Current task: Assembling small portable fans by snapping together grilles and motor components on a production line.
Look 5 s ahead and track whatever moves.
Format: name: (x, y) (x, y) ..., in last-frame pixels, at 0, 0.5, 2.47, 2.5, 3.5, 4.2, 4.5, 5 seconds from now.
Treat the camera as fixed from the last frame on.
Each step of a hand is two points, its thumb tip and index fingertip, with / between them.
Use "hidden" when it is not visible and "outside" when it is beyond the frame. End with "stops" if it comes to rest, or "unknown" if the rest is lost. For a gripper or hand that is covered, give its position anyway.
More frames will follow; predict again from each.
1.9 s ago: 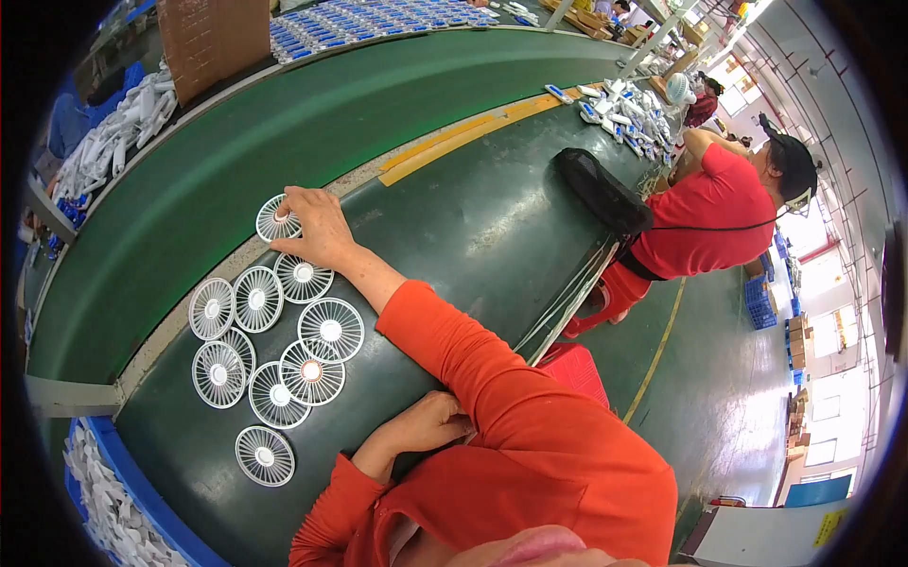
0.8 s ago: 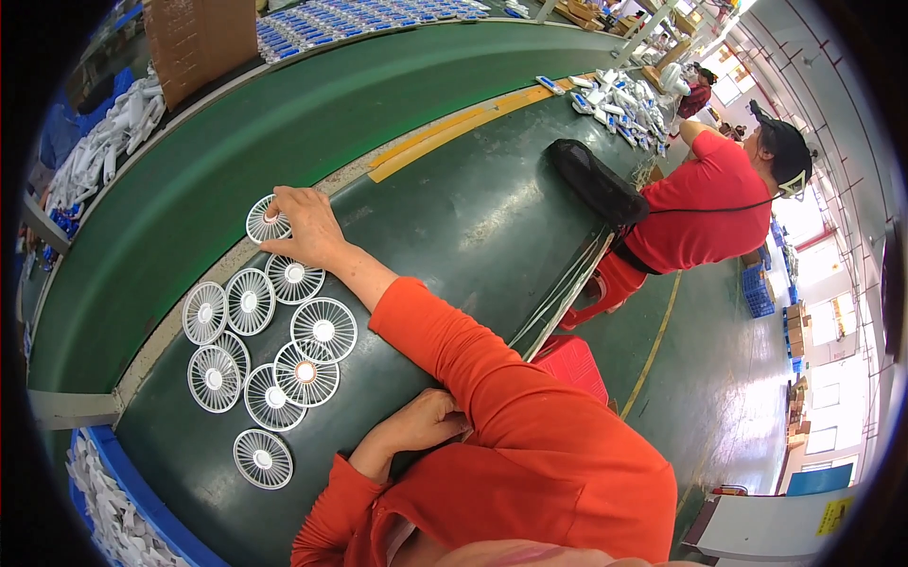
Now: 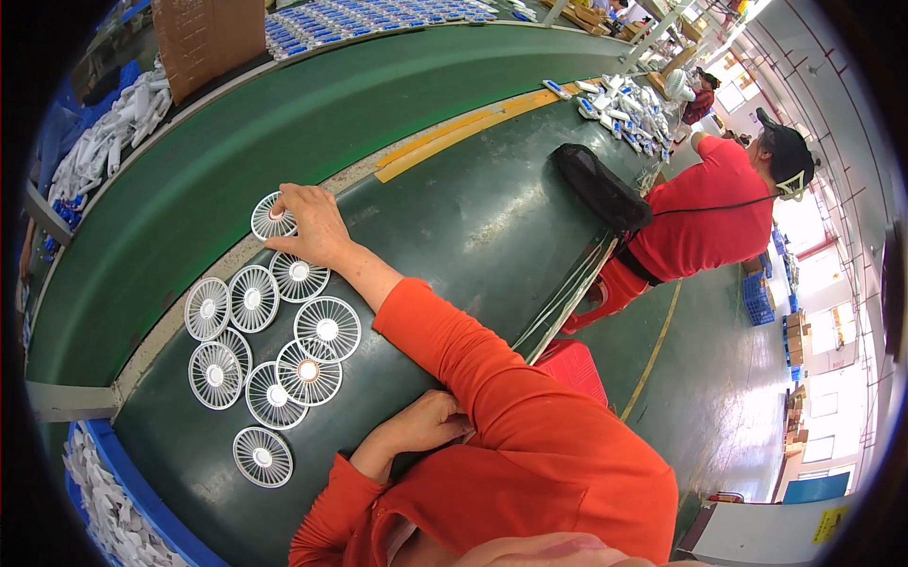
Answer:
white round fan grille: (275, 217) hidden (281, 225) (274, 233) (212, 304) (279, 299) (291, 263) (296, 259)
left hand: (466, 425)/(459, 427) (466, 426)/(461, 427) (493, 416)/(481, 406) (492, 416)/(480, 406) (503, 400)/(508, 396) (491, 397)/(499, 401) (483, 401)/(488, 404) (518, 432)/(513, 425)

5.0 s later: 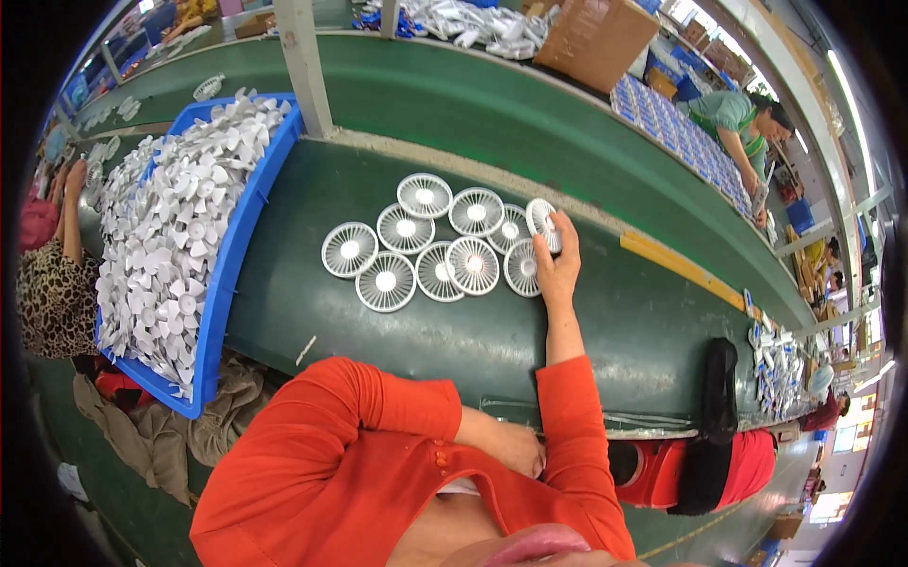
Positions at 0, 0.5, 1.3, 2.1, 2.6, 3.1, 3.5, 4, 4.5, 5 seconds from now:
white round fan grille: (543, 227) (541, 194) (524, 196) stops
left hand: (518, 479)/(520, 472) (524, 453)/(532, 451) (489, 447)/(497, 451) (490, 445)/(503, 450) (497, 450)/(497, 450) (493, 447)/(494, 450) (495, 450)/(494, 450) (492, 448)/(492, 451) (494, 447)/(501, 449) (495, 450)/(501, 449)
right hand: (534, 237)/(552, 216) (526, 207)/(547, 184) (503, 209)/(528, 188) stops

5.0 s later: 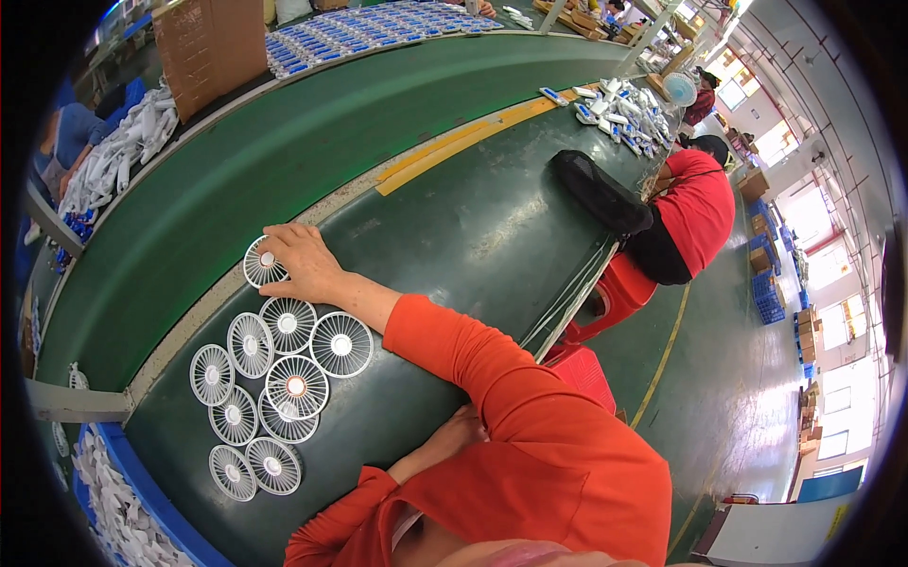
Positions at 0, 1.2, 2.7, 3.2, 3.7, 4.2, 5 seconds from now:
white round fan grille: (267, 261) (297, 213) (317, 201) (325, 200) (256, 240) (257, 240) (330, 155)
white fan motor housing with circuit board: (78, 380) (78, 380) (78, 380) (132, 320) (199, 328) (213, 310) (327, 163)
left hand: (481, 442)/(484, 433) (500, 433)/(508, 422) (135, 290)/(119, 285) (129, 311)/(127, 314) (167, 283)/(195, 269) (198, 299)/(207, 285) (129, 302)/(104, 301)
right hand: (266, 294)/(260, 251) (282, 242)/(287, 198) (295, 240)/(289, 204) (301, 242)/(292, 205) (237, 335)/(192, 288) (229, 333)/(208, 270) (246, 323)/(219, 290)

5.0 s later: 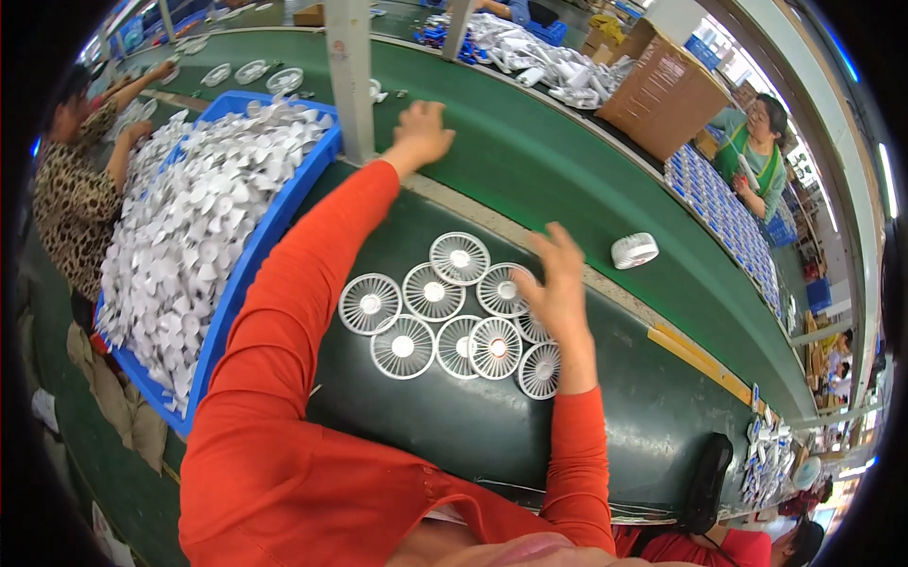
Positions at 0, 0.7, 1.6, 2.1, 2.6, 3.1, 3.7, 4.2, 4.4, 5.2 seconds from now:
white round fan grille: (634, 251) (634, 251) (634, 251) (634, 251) (634, 251) (634, 251) (697, 299) (722, 315) stops
white round fan grille: (536, 320) (536, 320) (536, 320) (536, 320) (536, 320) (536, 320) (536, 320) (531, 309) (536, 307) (563, 278)
white round fan grille: (506, 289) (510, 281) (584, 257) (569, 266) (588, 256) (606, 240) (702, 282) stops
white fan motor housing with circuit board: (634, 254) (634, 254) (634, 254) (634, 254) (634, 254) (634, 254) (696, 302) (717, 315) stops
white fan motor housing with circuit board: (370, 92) (412, 108) (562, 224) (572, 259) (585, 253) (601, 238) (699, 284) stops
white fan motor housing with circuit board: (285, 81) (285, 81) (285, 81) (285, 81) (285, 81) (285, 81) (285, 81) (285, 81) (374, 102) (443, 137)
left hand: (449, 135)/(435, 105) (410, 110)/(409, 97) (508, 221)/(524, 198) (514, 208)/(544, 220) (544, 250)/(543, 210) (549, 263)/(540, 217) (535, 295)/(546, 277) (469, 160)/(475, 139) (410, 119)/(404, 94) (443, 134)/(450, 135)
right hand: (514, 274)/(534, 239) (483, 307)/(494, 258) (555, 242)/(581, 221) (507, 274)/(554, 222) (567, 260)/(541, 219) (575, 228)/(608, 219) (659, 300)/(671, 290) (524, 322)/(532, 273) (529, 318)/(544, 275) (541, 296)/(562, 273)

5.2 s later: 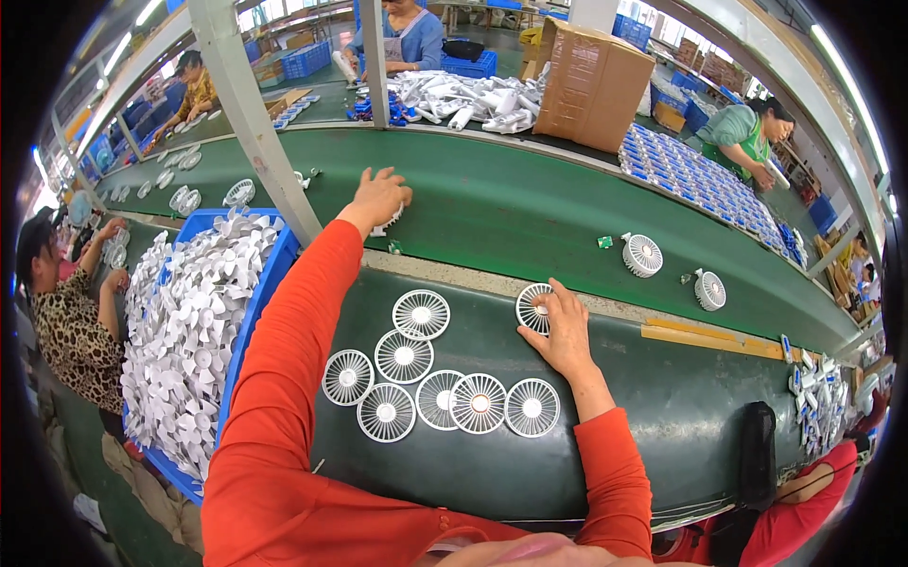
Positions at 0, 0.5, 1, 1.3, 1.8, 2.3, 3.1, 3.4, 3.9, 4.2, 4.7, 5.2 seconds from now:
white round fan grille: (539, 308) (515, 283) (497, 303) (488, 292) (677, 289) stops
white round fan grille: (421, 315) (421, 315) (421, 315) (421, 315) (421, 315) (435, 318) (488, 288) (480, 295) (472, 303) (473, 301) (474, 291) (651, 283)
white fan motor housing with circuit board: (386, 210) (461, 261) (484, 303) (470, 293) (676, 291) stops
white fan motor housing with circuit board: (297, 181) (297, 181) (297, 181) (297, 181) (297, 181) (353, 203) (451, 287) (451, 296) (456, 304) (457, 302) (458, 293) (650, 284)
white fan motor housing with circuit board: (240, 193) (240, 193) (240, 193) (240, 193) (240, 193) (240, 193) (240, 193) (240, 193) (240, 193) (240, 193) (240, 193) (340, 202)
left hand: (393, 203)/(400, 202) (439, 236)/(453, 236) (459, 272)/(480, 267) (468, 292)/(471, 275) (367, 205)/(364, 176) (357, 188)/(359, 175) (427, 243)/(446, 243) (441, 253)/(464, 253) (446, 259)/(474, 263) (448, 279)/(458, 265) (456, 287)/(458, 269) (380, 209)/(362, 186)
right hand: (523, 331)/(536, 303) (491, 309)/(523, 249) (466, 333)/(505, 268) (488, 302)/(492, 263) (552, 271)/(563, 238) (452, 339)/(432, 315) (489, 286)/(498, 258) (489, 295)/(500, 253) (472, 310)/(478, 262) (492, 299)/(483, 264) (476, 307)/(477, 266) (536, 275)/(550, 242)

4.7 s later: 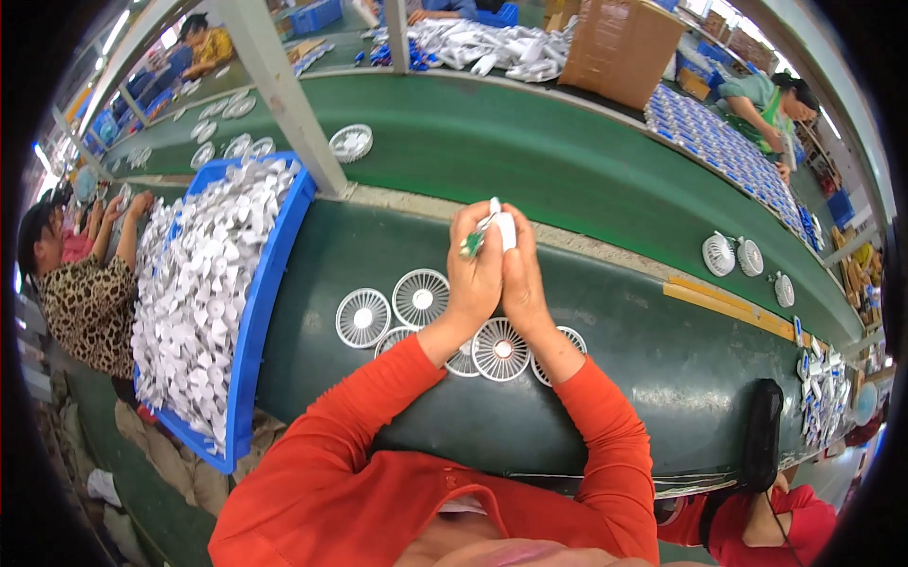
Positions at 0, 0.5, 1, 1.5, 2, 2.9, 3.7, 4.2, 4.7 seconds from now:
white round fan grille: (505, 232) (756, 275) stops
white round fan grille: (423, 299) (423, 299) (434, 299) (490, 230) (519, 223) (516, 219) (652, 205) stops
white round fan grille: (363, 318) (363, 318) (363, 318) (363, 318) (363, 318) (363, 318) (367, 313) (427, 273) (432, 269)
white round fan grille: (400, 349) (400, 349) (400, 349) (400, 349) (400, 349) (400, 349) (400, 349) (456, 326) (452, 323)
white round fan grille: (467, 352) (467, 352) (467, 352) (467, 352) (467, 352) (467, 352) (477, 349) (520, 368) (520, 368)
white fan motor housing with circuit board: (491, 232) (754, 276) stops
white fan motor housing with circuit board: (350, 143) (361, 143) (433, 162) (450, 176) (506, 235) (509, 218) (650, 207) stops
left hand: (487, 228)/(488, 210) (403, 151)/(384, 128) (425, 165)/(421, 149) (424, 163)/(417, 157) (466, 192)/(498, 195) (501, 218)/(493, 196) (394, 308)/(381, 276) (442, 274)/(439, 246) (410, 222)/(418, 208)
right hand: (506, 249)/(507, 209) (565, 223)/(581, 190) (436, 336)/(428, 299) (504, 223)/(490, 220) (522, 231)/(533, 186) (506, 230)/(511, 197) (448, 360)/(427, 313) (461, 320)/(459, 282) (439, 326)/(429, 272)

